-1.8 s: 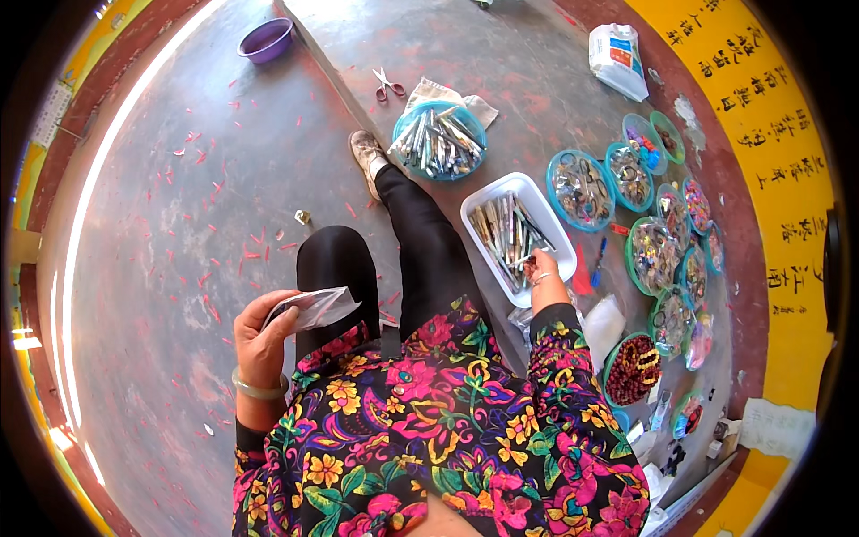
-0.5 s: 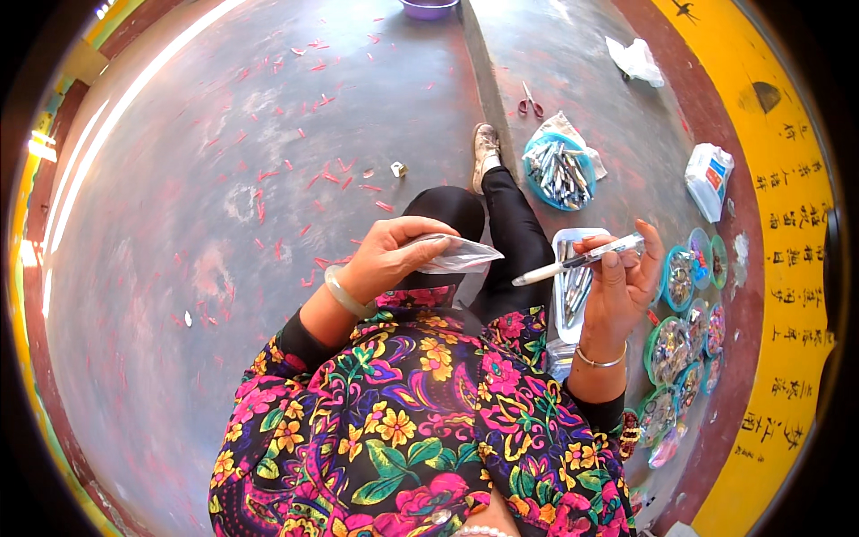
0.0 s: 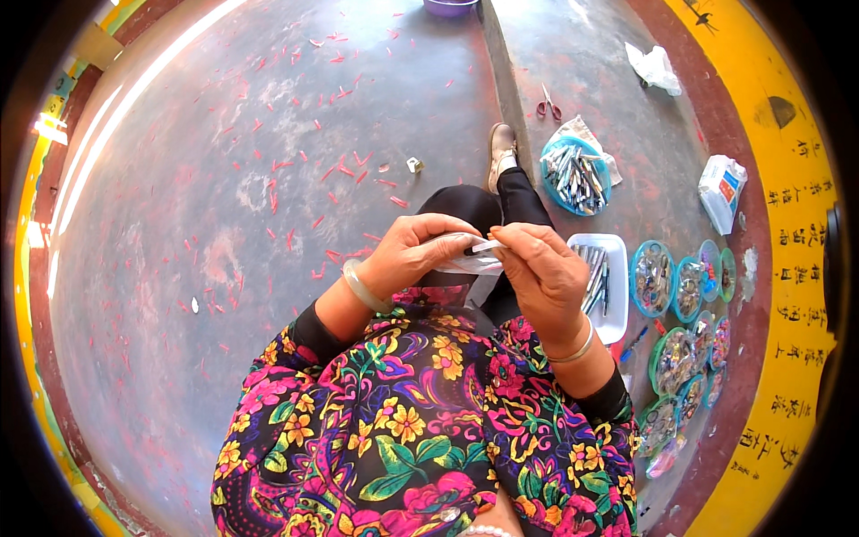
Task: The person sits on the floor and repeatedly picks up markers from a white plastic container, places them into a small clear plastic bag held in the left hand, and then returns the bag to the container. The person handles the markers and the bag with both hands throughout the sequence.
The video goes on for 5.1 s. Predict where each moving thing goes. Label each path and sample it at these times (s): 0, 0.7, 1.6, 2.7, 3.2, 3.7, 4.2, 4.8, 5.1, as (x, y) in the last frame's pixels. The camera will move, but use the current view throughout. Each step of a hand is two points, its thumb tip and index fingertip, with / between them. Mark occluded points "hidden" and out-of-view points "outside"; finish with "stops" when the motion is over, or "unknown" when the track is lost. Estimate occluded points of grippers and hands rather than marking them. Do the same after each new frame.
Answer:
clear zip plastic bag: (464, 258) (443, 246) (457, 254) (466, 256) (466, 257) (462, 258) (466, 260) (455, 262) (457, 257)
black marker with silver clip: hidden hidden hidden hidden (602, 268) (534, 257) (505, 261) (465, 255) hidden
left hand: (463, 237)/(478, 235) (441, 224)/(457, 214) (441, 236)/(450, 222) (451, 241)/(458, 226) (459, 245)/(470, 233) (468, 238)/(479, 230) (472, 239)/(483, 231) (474, 240)/(486, 233) (467, 254)/(483, 233)
right hand: (502, 246)/(505, 229) (469, 245)/(459, 221) (589, 304)/(594, 300) (596, 310)/(597, 307) (622, 291)/(627, 286) (584, 264)/(595, 253) (547, 258)/(549, 247) (481, 250)/(478, 249) (481, 244)/(481, 246)

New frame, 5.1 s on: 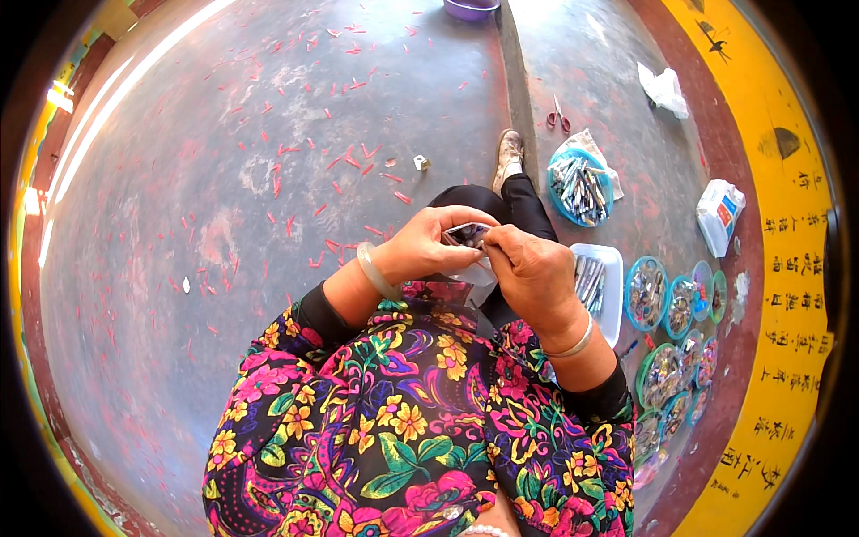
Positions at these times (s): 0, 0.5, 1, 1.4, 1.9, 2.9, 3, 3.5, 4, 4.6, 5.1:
clear zip plastic bag: (470, 252) (476, 252) (484, 249) (482, 251) (484, 249) (457, 231) (452, 226) (433, 208) (430, 201) (459, 240) (462, 241)
left hand: (480, 251)/(495, 231) (473, 249)/(485, 231) (474, 241)/(484, 226) (477, 243)/(488, 230) (484, 243)/(491, 221) (451, 240)/(461, 202) (445, 230)/(451, 195) (418, 202)/(432, 168) (410, 193)/(425, 163) (460, 250)/(471, 204) (453, 246)/(457, 220)
right hand: (496, 241)/(495, 243) (509, 255)/(522, 233) (532, 260)/(536, 252) (507, 275)/(515, 269) (510, 276)/(519, 256) (477, 260)/(474, 254) (481, 258)/(477, 252) (474, 256)/(464, 254) (480, 246)/(476, 244) (485, 274)/(479, 274) (582, 306)/(581, 302)

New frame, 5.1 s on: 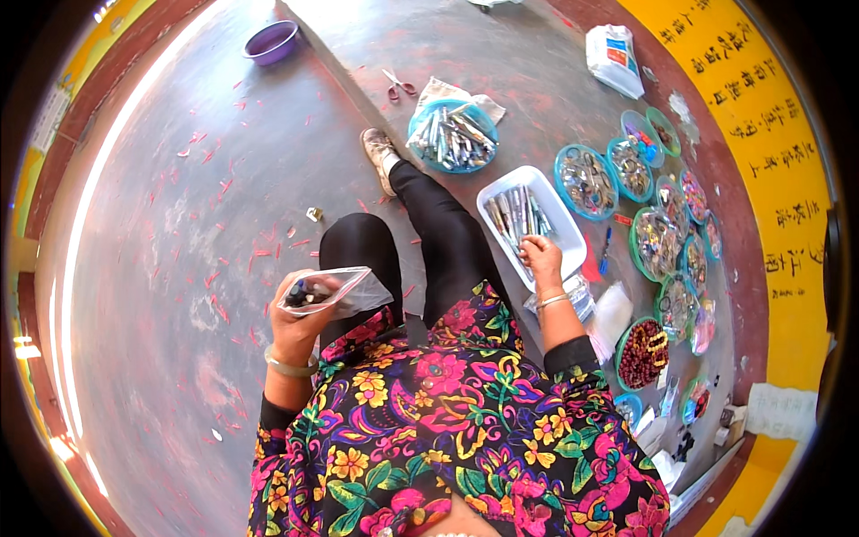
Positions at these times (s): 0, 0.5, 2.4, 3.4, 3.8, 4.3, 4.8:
mint green marker: hidden hidden (345, 280) (330, 298) (341, 292) (341, 297) (336, 305)
left hand: (334, 301)/(322, 277) (339, 305)/(329, 279) (351, 309)/(343, 275) (355, 309)/(344, 274) (352, 307)/(339, 272) (353, 310)/(334, 269) (346, 309)/(334, 287)
right hand: (525, 242)/(522, 238) (533, 262)/(535, 259) (344, 283)/(344, 274) (345, 293)/(338, 285) (352, 298)/(347, 291) (371, 312)/(368, 309) (433, 261)/(422, 251)

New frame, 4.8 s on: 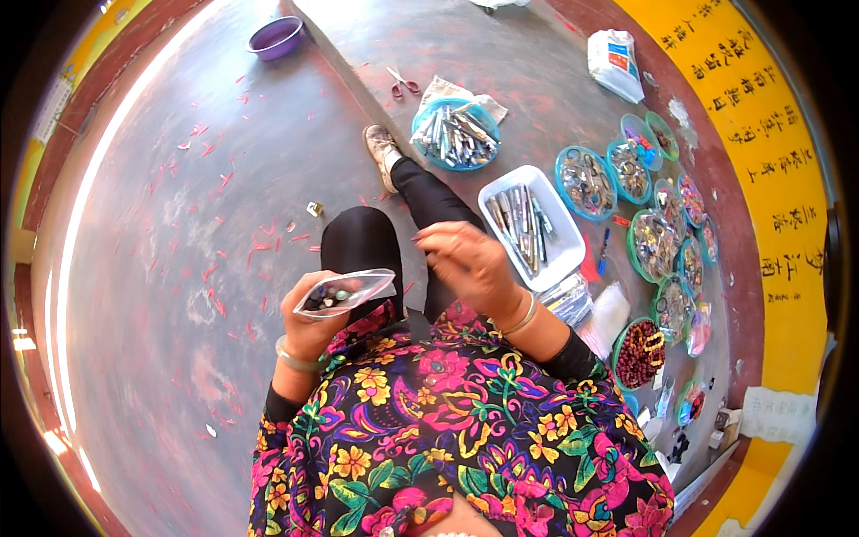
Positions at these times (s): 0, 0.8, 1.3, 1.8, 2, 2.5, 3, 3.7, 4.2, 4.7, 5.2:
clear zip plastic bag: (345, 293) (350, 293) (357, 288) (351, 291) (353, 290) (351, 289) (366, 295) (361, 293) (345, 300) (338, 296) (349, 293)
mint green marker: (341, 295) (343, 293) (349, 289) (343, 292) (347, 290) (347, 289) (360, 295) (358, 293) (357, 292) hidden hidden
black marker with clear cap: hidden hidden hidden (528, 252) (532, 259) (528, 255) (498, 246) (356, 283) (352, 287) hidden hidden
left hand: (351, 300)/(340, 277) (351, 298)/(339, 274) (351, 299)/(341, 274) (349, 300)/(342, 275) (352, 298)/(345, 274) (355, 300)/(346, 274) (373, 313)/(360, 279) (368, 309)/(360, 272) (365, 307)/(356, 269) stops
right hand: (440, 253)/(430, 242) (542, 258)/(544, 250) (529, 258)/(532, 265) (524, 264)/(527, 267) (530, 272)/(530, 273) (528, 254)/(522, 250) (509, 245)/(551, 181) (374, 278)/(371, 258) (364, 282)/(356, 272) (356, 299)/(351, 274) (385, 299)/(395, 284)

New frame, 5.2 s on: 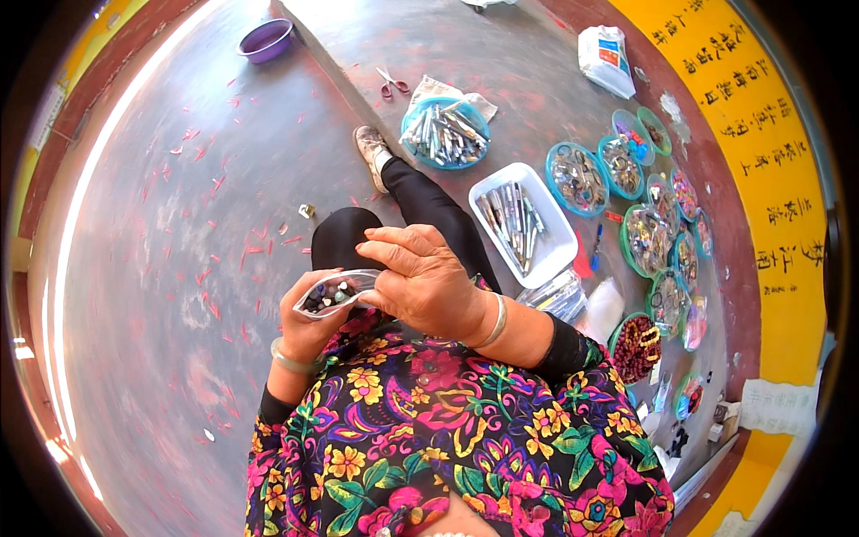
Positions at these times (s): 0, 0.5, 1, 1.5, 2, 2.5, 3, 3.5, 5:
pale green marker: hidden hidden hidden (529, 240) (553, 226) (521, 219) (438, 223) (348, 281) (333, 275)
right hand: (374, 298)/(383, 282) (502, 224)/(506, 215) (526, 250)/(529, 250) (529, 251)/(526, 252) (545, 236)/(536, 228) (506, 223)/(495, 214) (426, 225)/(465, 125) (365, 270)/(351, 232) (369, 267)/(366, 263)

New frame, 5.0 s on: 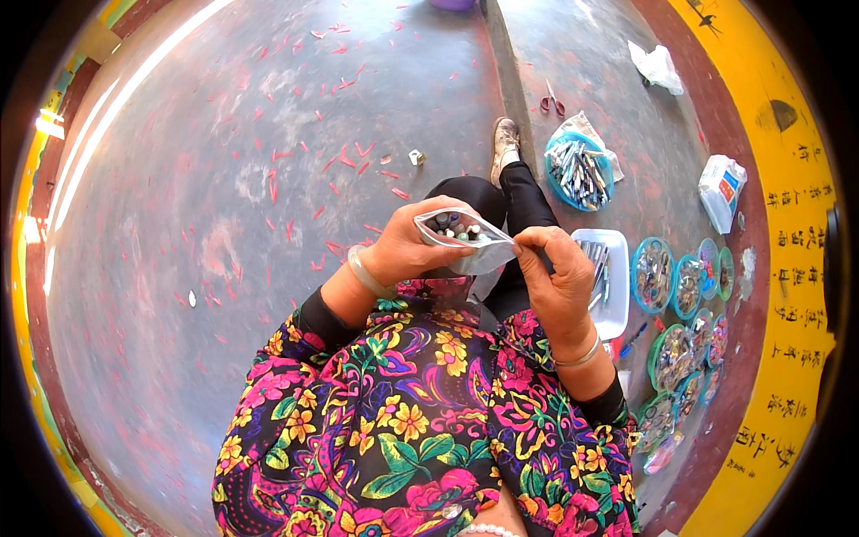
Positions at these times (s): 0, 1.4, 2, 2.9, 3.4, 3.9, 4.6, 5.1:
cream marker: hidden hidden hidden (638, 284) (616, 253) (561, 236) (497, 230) (491, 239)
left hand: (469, 256)/(475, 217) (452, 241)/(456, 211) (458, 246)/(460, 220) (466, 251)/(474, 222) (470, 260)/(481, 230) (474, 262)/(485, 232) (472, 260)/(481, 227) (469, 252)/(478, 224)
right hand: (520, 246)/(523, 241) (598, 312)/(597, 310) (570, 312)/(566, 316) (625, 289)/(626, 282) (609, 261)/(623, 237) (562, 243)/(571, 224) (498, 243)/(498, 222) (521, 236)/(524, 214)

